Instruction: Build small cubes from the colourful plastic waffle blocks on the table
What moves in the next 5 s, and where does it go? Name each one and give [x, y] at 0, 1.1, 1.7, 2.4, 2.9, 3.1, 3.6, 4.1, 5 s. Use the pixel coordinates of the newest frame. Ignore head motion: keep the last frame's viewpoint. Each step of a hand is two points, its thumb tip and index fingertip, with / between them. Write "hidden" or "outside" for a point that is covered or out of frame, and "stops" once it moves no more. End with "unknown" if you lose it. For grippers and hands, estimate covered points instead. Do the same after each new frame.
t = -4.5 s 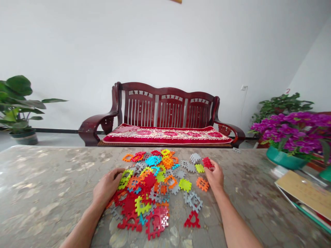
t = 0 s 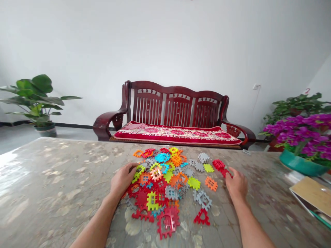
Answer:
red window waffle block: hidden hidden [171, 183] [201, 165] [220, 162] stops
right hand: [227, 172]/[228, 168] [170, 201]/[164, 188] [178, 181]/[171, 176] [205, 167]/[204, 159] [222, 164]/[227, 161] [225, 164]/[230, 162] [222, 162]/[226, 161] [223, 163]/[227, 162] [229, 168]/[228, 162]

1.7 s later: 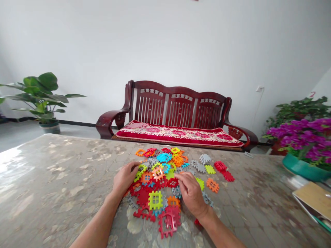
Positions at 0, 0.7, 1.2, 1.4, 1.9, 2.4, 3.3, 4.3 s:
red window waffle block: [173, 183] [203, 166] [223, 164] stops
right hand: [180, 181]/[173, 176] [207, 169]/[206, 160] [225, 166]/[230, 163] [227, 166]/[232, 164] [224, 164]/[229, 163] [225, 165]/[229, 164] [231, 170]/[230, 164] [228, 167]/[225, 163]

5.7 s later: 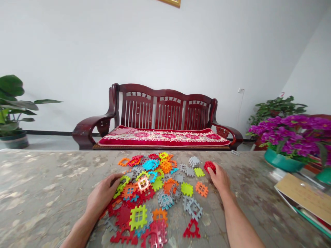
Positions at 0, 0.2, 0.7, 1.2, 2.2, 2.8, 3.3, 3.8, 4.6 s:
red arch door waffle block: [155, 235] [155, 235] [155, 235] [155, 240] [164, 208] [183, 186] [182, 186] [183, 183] [216, 165]
right hand: [210, 168]/[213, 163] [211, 167]/[214, 162] [197, 170]/[194, 167] [155, 237]/[159, 217] [169, 204]/[163, 204] [187, 183]/[182, 179] [183, 190]/[182, 182] [185, 188]/[180, 179] [215, 166]/[217, 161]

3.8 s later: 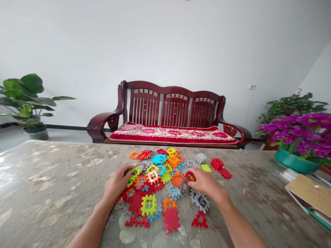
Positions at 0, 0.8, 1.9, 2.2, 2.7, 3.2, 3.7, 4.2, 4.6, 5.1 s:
red arch door waffle block: [191, 177] [224, 162] [217, 163] stops
solid red waffle block: [171, 220] [171, 220] [171, 220] [171, 220] [171, 220] [171, 220] [171, 216] [218, 165] [232, 172] [228, 172]
right hand: [192, 183]/[188, 174] [222, 163]/[224, 158] [219, 162]/[221, 157] [209, 165]/[207, 159] [189, 171]/[186, 169] [168, 237]/[163, 204] [172, 224]/[164, 211] [222, 162]/[222, 161] [236, 170]/[236, 169] [234, 171]/[235, 170]

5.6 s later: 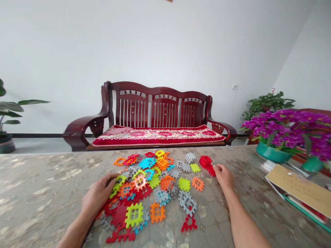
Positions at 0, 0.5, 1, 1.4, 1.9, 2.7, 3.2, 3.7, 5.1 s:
left hand: [116, 179]/[118, 176] [115, 179]/[118, 176] [116, 179]/[119, 176] [115, 179]/[119, 176] [115, 179]/[119, 176] [116, 179]/[119, 176] [115, 179]/[119, 176] [116, 178]/[120, 176] [127, 210]/[127, 186]
right hand: [215, 166]/[216, 166] [212, 169]/[215, 169] [211, 170]/[213, 167] [208, 170]/[215, 164] [208, 172]/[213, 165] [209, 174]/[212, 166] [211, 168]/[213, 162] [191, 188]/[189, 178] [190, 182]/[191, 175]

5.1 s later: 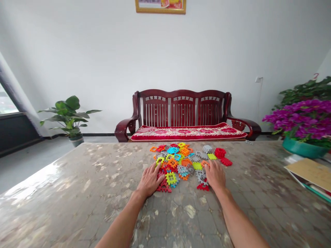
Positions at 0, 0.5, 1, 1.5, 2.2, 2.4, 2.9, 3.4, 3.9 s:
left hand: [164, 175]/[161, 163] [165, 176]/[164, 165] [165, 176]/[163, 164] [164, 177]/[164, 165] [163, 178]/[166, 167] [161, 177]/[165, 167] [151, 151]/[153, 147] [158, 146]/[158, 144] [167, 144]/[172, 147]
right hand: [207, 165]/[207, 161] [209, 163]/[206, 162] [209, 163]/[205, 164] [206, 166]/[203, 167] [207, 162]/[204, 161] [200, 157]/[198, 154] [193, 161]/[192, 159] [177, 143]/[177, 140] [178, 143]/[175, 147]

